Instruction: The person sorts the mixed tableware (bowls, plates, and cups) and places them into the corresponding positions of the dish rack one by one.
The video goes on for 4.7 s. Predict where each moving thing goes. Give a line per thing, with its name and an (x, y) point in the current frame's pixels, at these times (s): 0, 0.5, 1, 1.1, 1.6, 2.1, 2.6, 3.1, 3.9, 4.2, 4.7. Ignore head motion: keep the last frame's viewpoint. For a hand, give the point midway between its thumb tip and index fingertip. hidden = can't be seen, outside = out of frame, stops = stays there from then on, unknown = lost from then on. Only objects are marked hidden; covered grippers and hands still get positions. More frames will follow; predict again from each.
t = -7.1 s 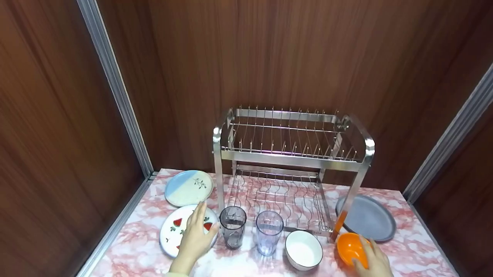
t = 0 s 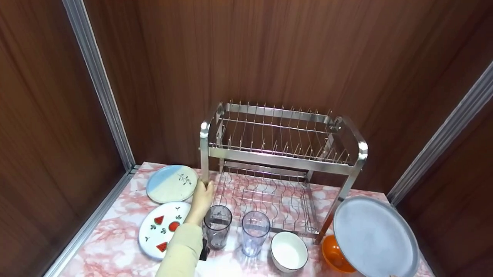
large gray plate: hidden hidden (348, 221) (347, 220) (343, 205) (342, 187) (338, 165) (339, 140) (349, 122) (353, 117) (350, 112)

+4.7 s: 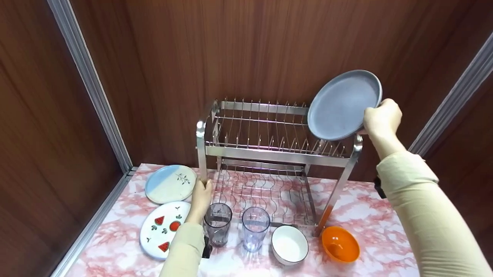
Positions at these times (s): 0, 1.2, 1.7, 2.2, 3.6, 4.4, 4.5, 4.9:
large gray plate: (344, 105) (333, 108) (331, 110) (331, 115) stops
right hand: (376, 109) (363, 100) (356, 101) (355, 104) (356, 114) (366, 147) (365, 152) (353, 173)

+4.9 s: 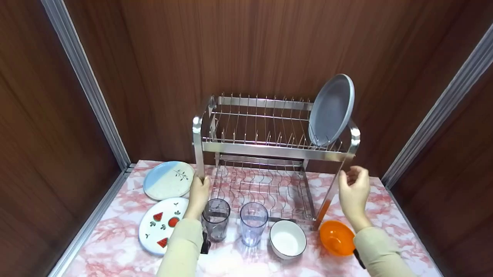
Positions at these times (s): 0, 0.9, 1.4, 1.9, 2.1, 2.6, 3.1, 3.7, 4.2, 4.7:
clear purple cup: (253, 223) (253, 223) (253, 223) (251, 222) (250, 222) (250, 223) (250, 223) (260, 204) (275, 178) (285, 165)
right hand: (350, 168) (290, 210) (265, 218) (259, 218) (256, 220) (255, 229) (252, 230) (259, 212) (280, 187) (294, 170)

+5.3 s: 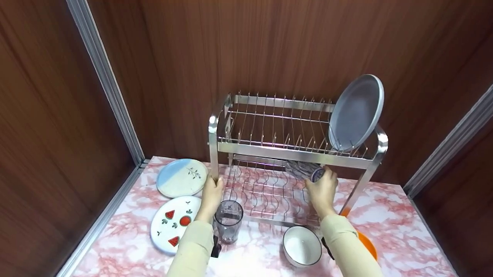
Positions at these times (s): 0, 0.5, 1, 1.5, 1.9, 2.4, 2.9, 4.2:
clear purple cup: (303, 170) (303, 177) (304, 182) stops
right hand: (319, 171) (315, 169) (313, 169) (313, 168) (311, 166) (311, 165) (316, 163) (343, 212)

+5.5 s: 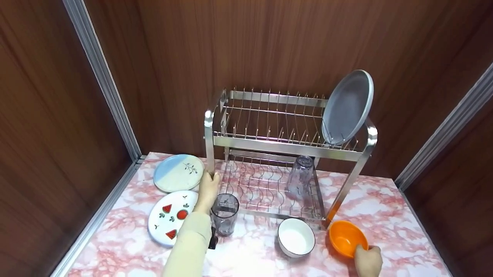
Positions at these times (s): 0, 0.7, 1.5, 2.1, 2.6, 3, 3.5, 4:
orange bowl: (348, 239) (333, 228) (309, 211) (267, 177) (251, 181) (246, 184) stops

